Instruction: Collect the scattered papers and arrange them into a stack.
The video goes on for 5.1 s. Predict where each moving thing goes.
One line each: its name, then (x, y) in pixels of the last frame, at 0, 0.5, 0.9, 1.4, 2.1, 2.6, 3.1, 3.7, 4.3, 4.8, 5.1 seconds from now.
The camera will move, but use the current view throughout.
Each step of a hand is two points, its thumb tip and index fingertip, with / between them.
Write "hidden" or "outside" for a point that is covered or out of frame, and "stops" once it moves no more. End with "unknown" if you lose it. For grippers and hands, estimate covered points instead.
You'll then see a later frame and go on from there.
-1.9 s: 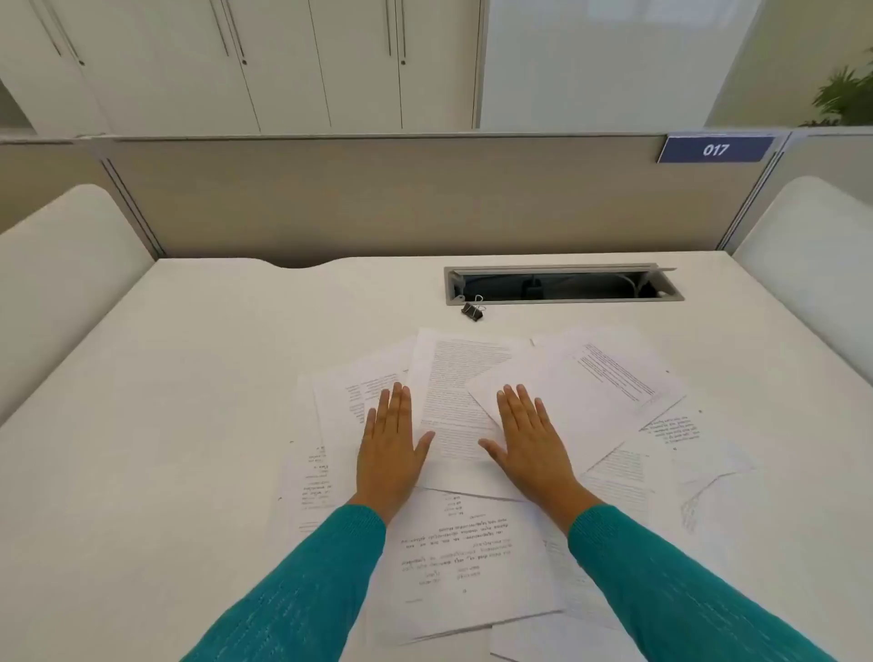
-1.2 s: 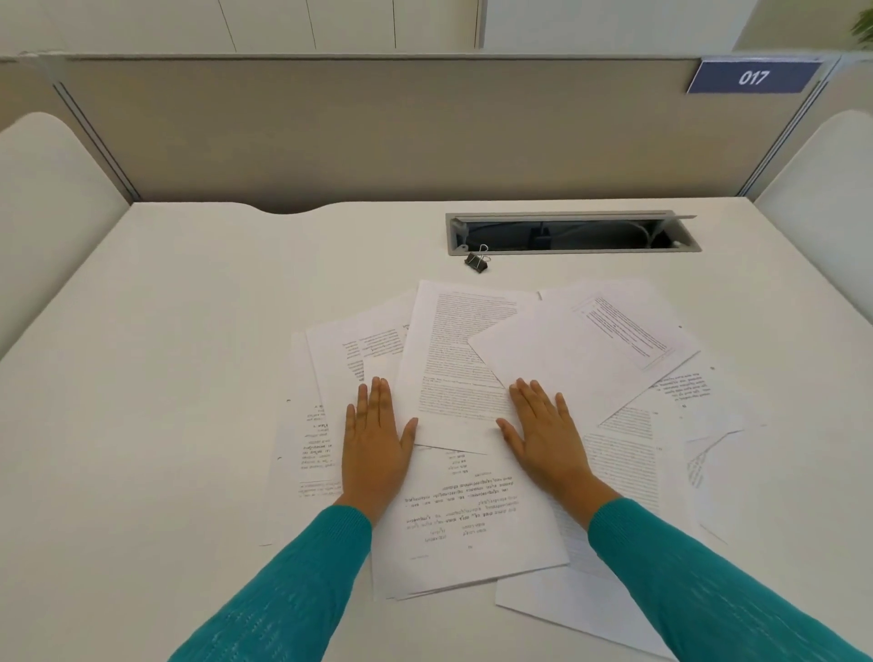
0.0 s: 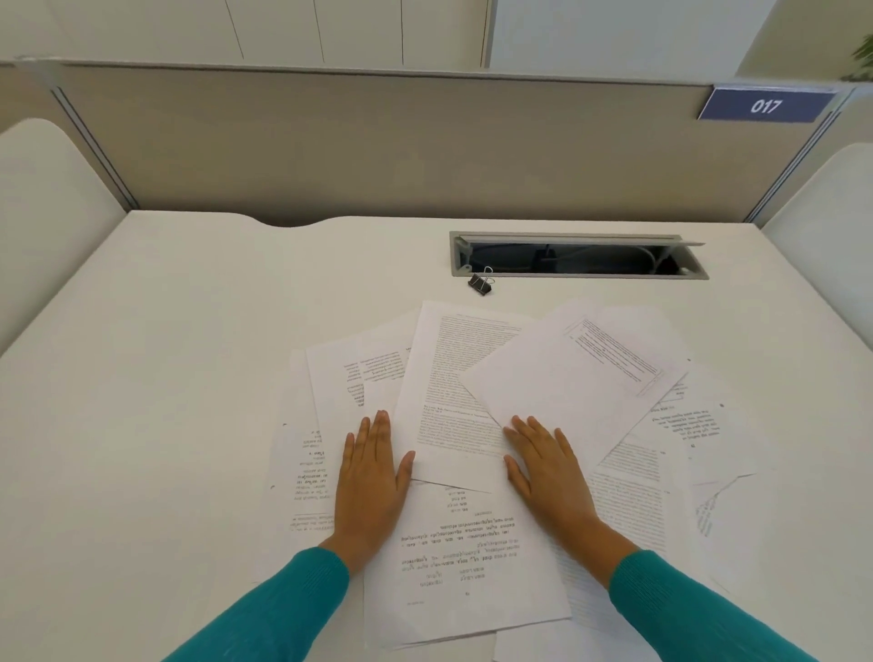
paper sheet with boxed text: (573, 385) (574, 380) (547, 375) (472, 387) (482, 406) (487, 402) (499, 315) (496, 372) (534, 374) (494, 436) (490, 431)
paper sheet with dense text: (457, 396) (457, 396) (457, 396) hidden hidden hidden (516, 167) hidden hidden hidden hidden
paper sheet with short bold paragraphs: (460, 543) (460, 543) (460, 543) (460, 543) (460, 543) (460, 543) (460, 543) (460, 543) (454, 527) (398, 461) (396, 465)
left hand: (408, 450)/(379, 409) (407, 449)/(380, 409) (403, 448)/(379, 410) (386, 388)/(413, 405) (416, 429)/(393, 411) (417, 418)/(397, 417) (429, 379)/(421, 356) (415, 395)/(418, 372) (415, 498)/(380, 455) (421, 496)/(383, 434) (421, 488)/(385, 428)
right hand: (507, 456)/(507, 423) (517, 442)/(552, 397) (539, 437)/(531, 400) (494, 463)/(465, 429) (552, 414)/(575, 414) (549, 418)/(543, 410) (543, 399)/(545, 373) (535, 406)/(537, 388) (583, 412)/(590, 399) (554, 458)/(556, 447) (548, 451)/(552, 443)

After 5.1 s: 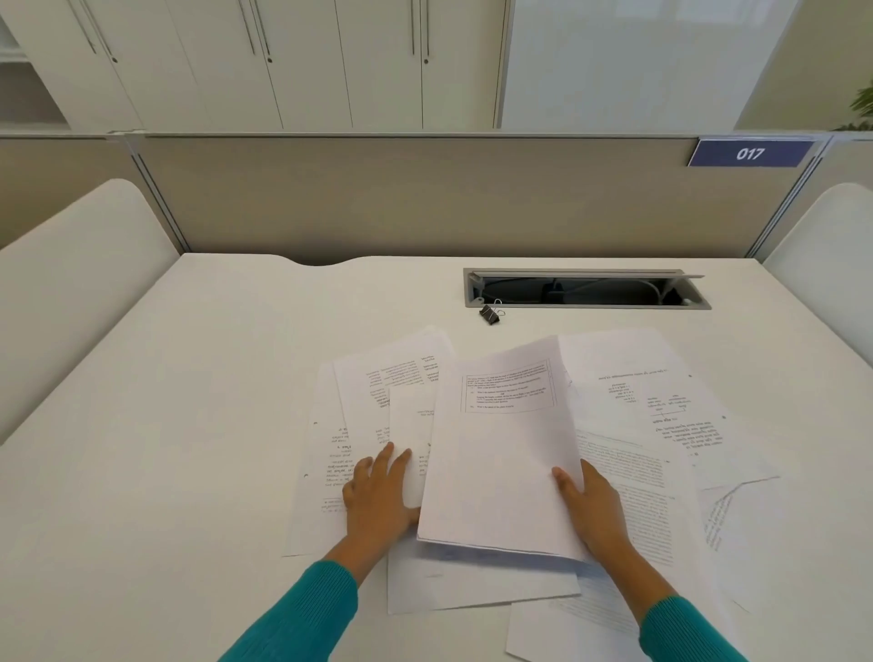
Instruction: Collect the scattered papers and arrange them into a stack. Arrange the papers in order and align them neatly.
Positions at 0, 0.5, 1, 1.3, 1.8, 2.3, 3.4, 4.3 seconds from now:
paper sheet with boxed text: (502, 450) (503, 464) (496, 462) (492, 465) (493, 434) (502, 387) (455, 471) (459, 478)
paper sheet with short bold paragraphs: (412, 471) (410, 464) (411, 475) (439, 595) hidden hidden hidden hidden
paper sheet with photo grid: hidden hidden (476, 597) (476, 597) (476, 597) (476, 597) (476, 597) (514, 581)
left hand: (435, 500)/(403, 443) (430, 488)/(387, 443) (406, 462)/(389, 447) (429, 459)/(393, 431) (437, 423)/(436, 399) (448, 392)/(437, 365) (402, 486)/(387, 470) (400, 499)/(382, 482)
right hand: (557, 465)/(561, 460) (557, 474)/(562, 473) (550, 477)/(559, 469) (542, 482)/(545, 487) (557, 445)/(571, 421) (561, 430)/(562, 399) (579, 479)/(585, 475) (539, 456)/(525, 477)

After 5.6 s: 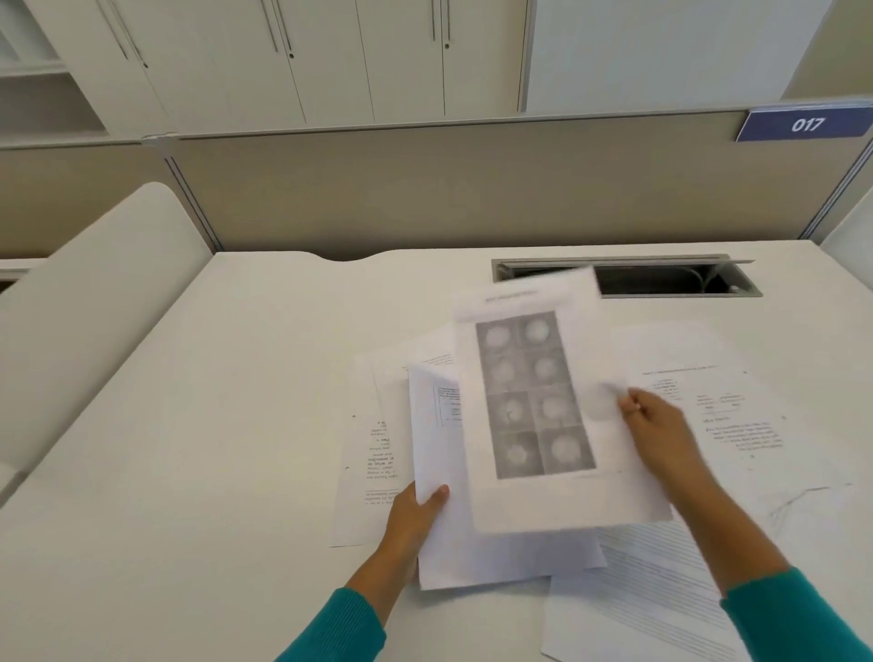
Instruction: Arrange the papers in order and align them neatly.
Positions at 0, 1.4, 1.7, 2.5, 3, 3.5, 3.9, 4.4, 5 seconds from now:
paper sheet with photo grid: (552, 403) (638, 414) (593, 405) (539, 433) (536, 465) (534, 464) (533, 463) (529, 469) (511, 469)
paper sheet with dense paragraphs: (648, 566) (648, 566) (648, 566) (648, 566) (650, 546) (634, 538) (637, 533) (700, 499) (661, 429)
left hand: (445, 484)/(439, 479) (483, 390)/(477, 373) (487, 438)/(476, 417) (475, 474)/(464, 456) (475, 500)/(465, 481) (475, 499)/(465, 479) (476, 498)/(461, 478) (477, 498)/(460, 479) (462, 476)/(455, 464)
right hand: (621, 396)/(612, 394) (596, 386)/(606, 366) (570, 438)/(589, 420) (587, 510)/(616, 462) (655, 488)/(697, 463) (675, 479)/(717, 471) (655, 504)/(680, 494) (755, 420)/(750, 410) (758, 374)/(752, 359)

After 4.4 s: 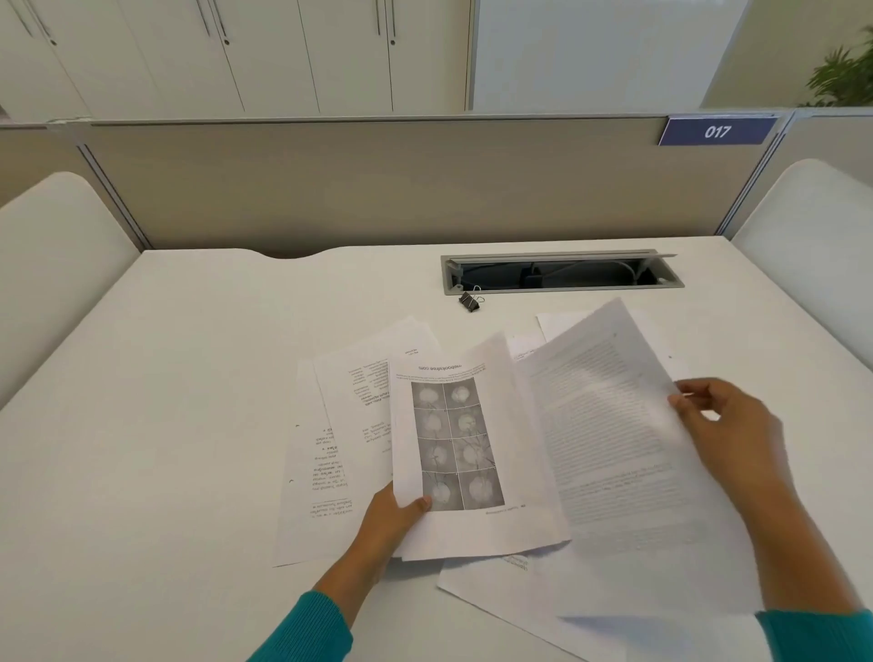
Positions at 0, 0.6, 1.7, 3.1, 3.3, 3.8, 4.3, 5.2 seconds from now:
paper sheet with photo grid: (467, 453) (447, 452) hidden hidden hidden hidden hidden hidden
paper sheet with dense paragraphs: (628, 471) (594, 409) (478, 417) (468, 477) stops
two-column paper sheet with diagrams: (511, 594) (511, 594) (511, 594) (511, 594) (511, 594) (576, 509) (580, 513) (654, 397)
left hand: (430, 491)/(413, 473) (414, 470)/(407, 459) (416, 457)/(414, 435) (420, 482)/(418, 462) stops
right hand: (676, 397)/(672, 389) (678, 355)/(673, 343) (550, 433)/(550, 410) (579, 442)/(613, 415) (632, 445)/(667, 437) (591, 444)/(601, 441) (584, 445)/(599, 438) (676, 354)/(664, 352)

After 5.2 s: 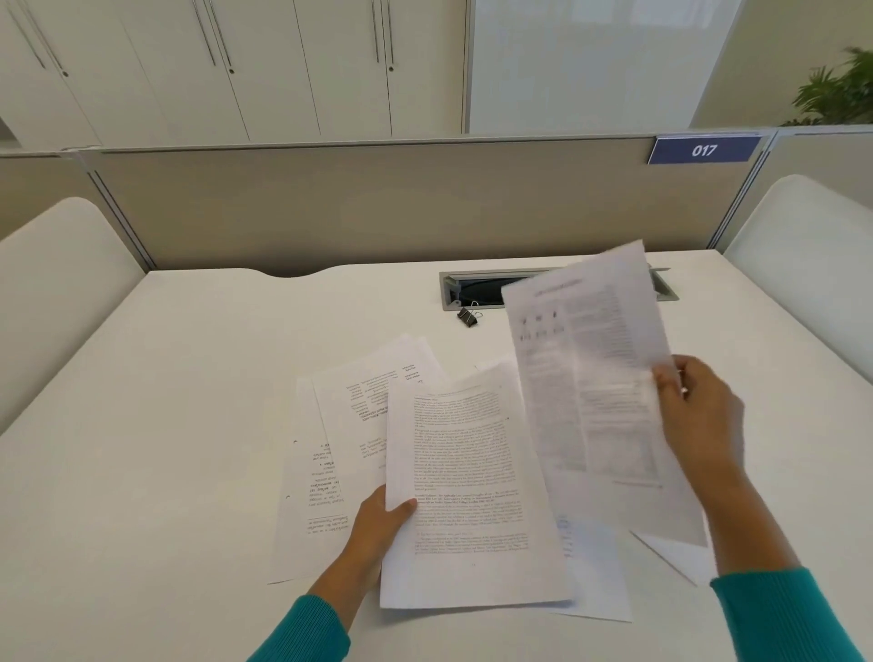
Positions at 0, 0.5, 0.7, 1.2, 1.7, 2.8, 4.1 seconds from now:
paper sheet with dense paragraphs: (471, 489) (435, 490) (411, 485) hidden hidden hidden hidden
two-column paper sheet with diagrams: (597, 396) (550, 440) (506, 469) (462, 479) (478, 403) (472, 389) (492, 449)
paper sheet with lists and tables: (363, 412) (363, 412) (363, 412) (363, 412) (363, 412) (363, 412) (388, 423)
left hand: (420, 497)/(416, 482) (418, 499)/(416, 484) (419, 492)/(414, 482) (418, 488)/(413, 478) (411, 437)/(415, 415) (425, 446)/(423, 430) (382, 485)/(347, 466)
right hand: (667, 365)/(657, 363) (624, 386)/(613, 380) (567, 421)/(565, 413) (524, 461)/(526, 432) (552, 419)/(545, 393) (541, 439)/(531, 425) (554, 474)/(559, 456)

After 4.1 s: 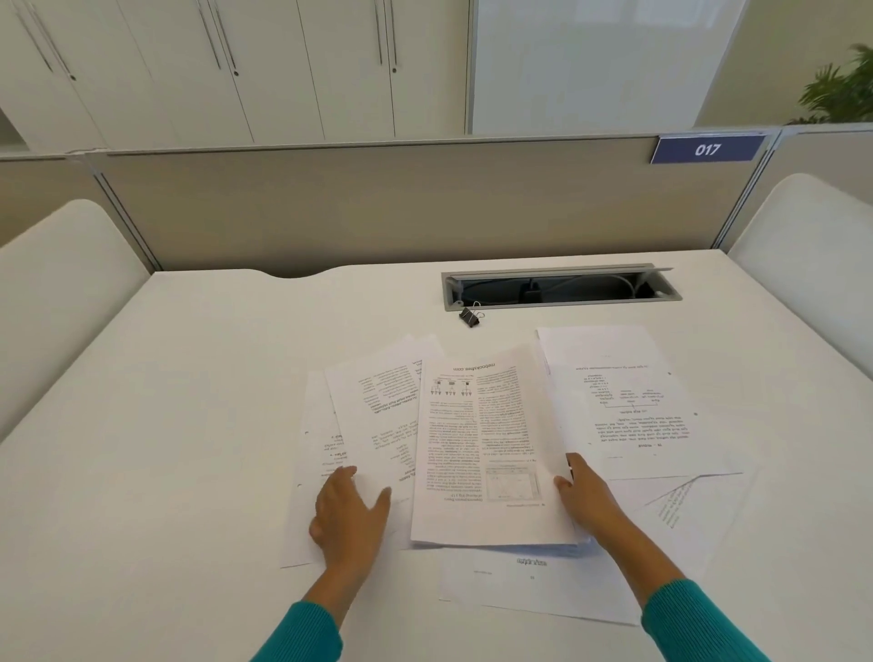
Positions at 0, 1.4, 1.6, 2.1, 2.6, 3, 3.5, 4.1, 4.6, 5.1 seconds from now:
two-column paper sheet with diagrams: (488, 448) (487, 451) (488, 450) (487, 451) (488, 450) (488, 451) (488, 453) (525, 528) hidden hidden
paper sheet with lists and tables: (389, 423) (381, 430) (381, 431) (379, 434) (382, 430) (389, 420) (312, 351) (460, 436) (491, 443) (489, 381)
left hand: (383, 484)/(349, 466) (389, 488)/(340, 457) (387, 486)/(357, 460) (382, 502)/(318, 474) (367, 462)/(346, 473) (377, 475)/(378, 461) (266, 421)/(269, 403) (395, 486)/(389, 458) (426, 483)/(413, 461) (405, 409)/(413, 404)
right hand: (555, 474)/(561, 457) (556, 474)/(559, 457) (557, 474)/(560, 457) (556, 474)/(562, 457) (554, 474)/(562, 455) (555, 474)/(563, 455) (554, 473)/(562, 454) (558, 472)/(566, 455) (560, 460)/(558, 450) (550, 425)/(544, 398)

